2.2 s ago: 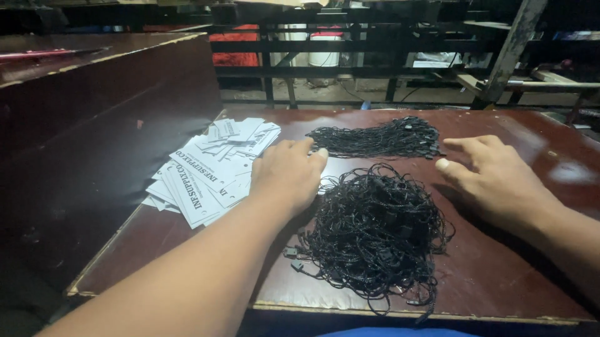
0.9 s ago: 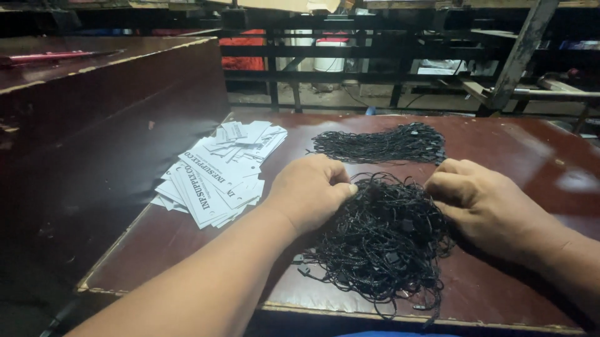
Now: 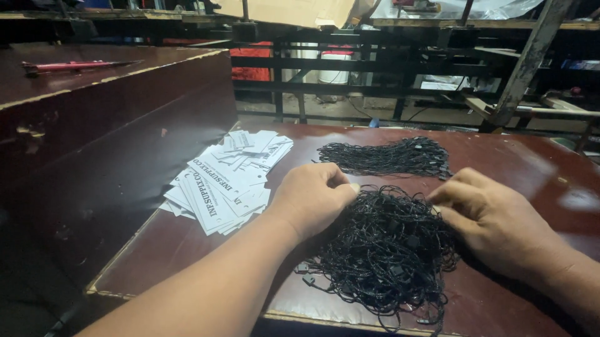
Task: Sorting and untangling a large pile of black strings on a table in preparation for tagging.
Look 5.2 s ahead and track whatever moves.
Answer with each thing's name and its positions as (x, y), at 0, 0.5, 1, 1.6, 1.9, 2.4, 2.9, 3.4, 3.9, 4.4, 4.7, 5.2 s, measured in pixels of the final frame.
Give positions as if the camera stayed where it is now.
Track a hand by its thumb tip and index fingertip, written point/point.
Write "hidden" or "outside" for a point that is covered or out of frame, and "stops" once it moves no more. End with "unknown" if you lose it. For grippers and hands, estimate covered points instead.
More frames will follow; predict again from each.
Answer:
right hand: (435, 210)/(430, 209) (431, 214)/(428, 216) (432, 221)/(434, 222) (435, 226)/(430, 222) (440, 218)/(442, 217) (444, 216)/(441, 209) (443, 214)/(440, 208) (446, 212)/(437, 203) (445, 213)/(449, 212) (443, 209)/(443, 209) (449, 206)/(438, 200) (458, 218)/(454, 211)

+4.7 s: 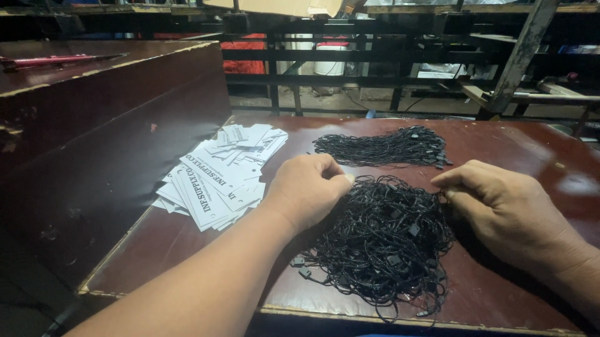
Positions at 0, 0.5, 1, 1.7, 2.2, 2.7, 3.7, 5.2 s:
single black tag string: hidden hidden (433, 199) (433, 197) (444, 169) (423, 168) (410, 171) (391, 171)
left hand: (347, 177)/(343, 186) (348, 176)/(343, 186) (347, 177)/(344, 186) (406, 141)/(393, 141) (438, 184)/(433, 193) (397, 161)/(395, 175) (367, 171)/(378, 155) (323, 165)/(323, 175)
right hand: (446, 195)/(435, 189) (456, 207)/(452, 200) (452, 193)/(443, 186) (450, 190)/(449, 185) (472, 169)/(464, 168) (466, 178)/(458, 178) (466, 179)/(459, 181) (460, 180)/(457, 181)

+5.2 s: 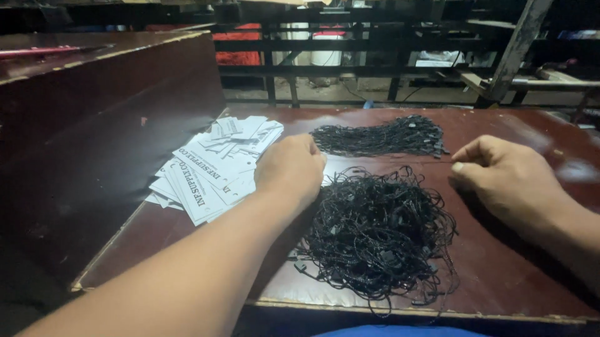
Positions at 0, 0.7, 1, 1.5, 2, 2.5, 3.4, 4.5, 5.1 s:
left hand: (317, 157)/(317, 166) (316, 161)/(318, 153) (329, 168)/(321, 166) (344, 165)/(323, 161) (347, 160)/(318, 148) (337, 146)/(311, 137) (364, 178)/(345, 175) (363, 175)/(343, 173) (361, 172)/(343, 175)
right hand: (456, 169)/(453, 170) (449, 169)/(445, 162) (441, 170)/(437, 168) (435, 173)/(437, 171) (427, 168)/(430, 163) (432, 171)/(439, 153) (439, 188)/(429, 180) (444, 180)/(434, 171) (447, 175)/(436, 171)

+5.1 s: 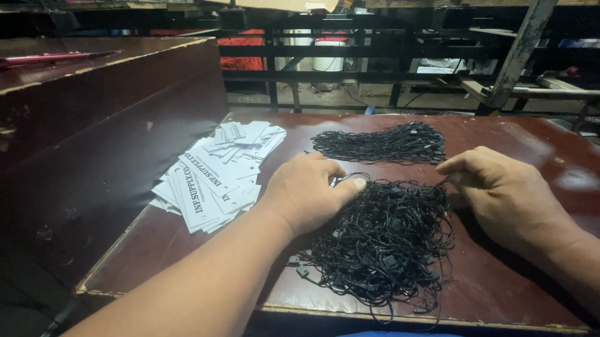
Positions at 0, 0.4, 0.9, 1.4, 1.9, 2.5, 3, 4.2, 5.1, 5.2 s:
right hand: (448, 182)/(438, 177) (451, 182)/(438, 175) (448, 186)/(440, 177) (445, 180)/(446, 188) (450, 190)/(451, 184) (451, 178)/(449, 177) (451, 176)/(445, 173) (446, 188)/(428, 177) (442, 184)/(441, 191) (447, 177)/(449, 169)

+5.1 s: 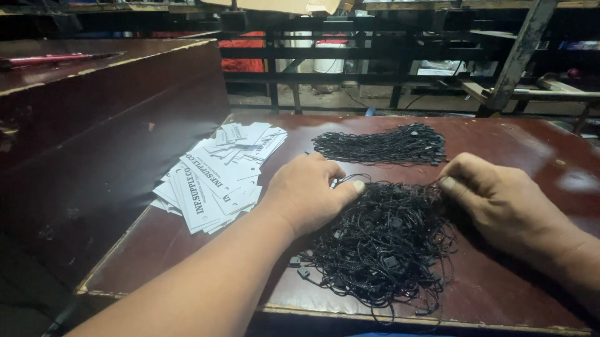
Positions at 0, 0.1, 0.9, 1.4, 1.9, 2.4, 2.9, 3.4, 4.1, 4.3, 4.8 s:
tangled pile of black strings: (377, 242) (377, 242) (377, 242) (377, 242) (377, 242) (377, 242) (391, 244) stops
single black tag string: hidden hidden hidden (430, 191) (435, 185) (438, 182) (428, 163) (424, 160) (426, 162) (418, 162) (419, 160)
left hand: (364, 180)/(345, 179) (363, 180)/(344, 179) (363, 180)/(345, 178) (363, 180)/(345, 178) (363, 173)/(343, 184) (454, 201)/(416, 171) (397, 166)/(390, 185) (386, 152)/(385, 173) (396, 161)/(389, 174) (374, 152)/(382, 166) (375, 161)/(374, 156)
right hand: (443, 186)/(443, 193) (448, 178)/(450, 171) (449, 195)/(448, 192) (441, 188)/(436, 190) (454, 182)/(444, 173) (454, 178)/(449, 161) (466, 163)/(465, 158) (469, 162)/(469, 159) (474, 158)/(470, 159) (469, 160)/(466, 164) (474, 156)/(471, 166)

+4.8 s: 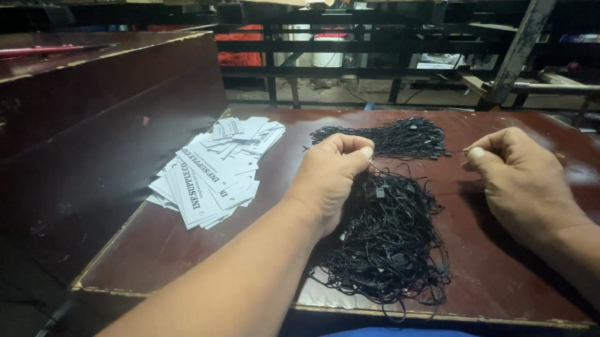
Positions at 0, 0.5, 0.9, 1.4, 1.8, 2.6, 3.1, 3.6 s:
single black tag string: (416, 154) (414, 154) (411, 153) (414, 152) (415, 158) (380, 157) (383, 168) (379, 159)
left hand: (372, 154)/(371, 150) (360, 159)/(368, 141) (350, 149)/(353, 131) (350, 137)/(355, 126) (351, 152)/(354, 145) (297, 148)/(317, 138) (310, 158)/(313, 154) (349, 156)/(321, 147)
right hand: (472, 149)/(469, 159) (472, 149)/(469, 158) (469, 153)/(467, 159) (490, 142)/(484, 151) (490, 142)/(488, 150) (450, 164)/(447, 172) (460, 168)/(452, 162) (434, 174)/(426, 175)

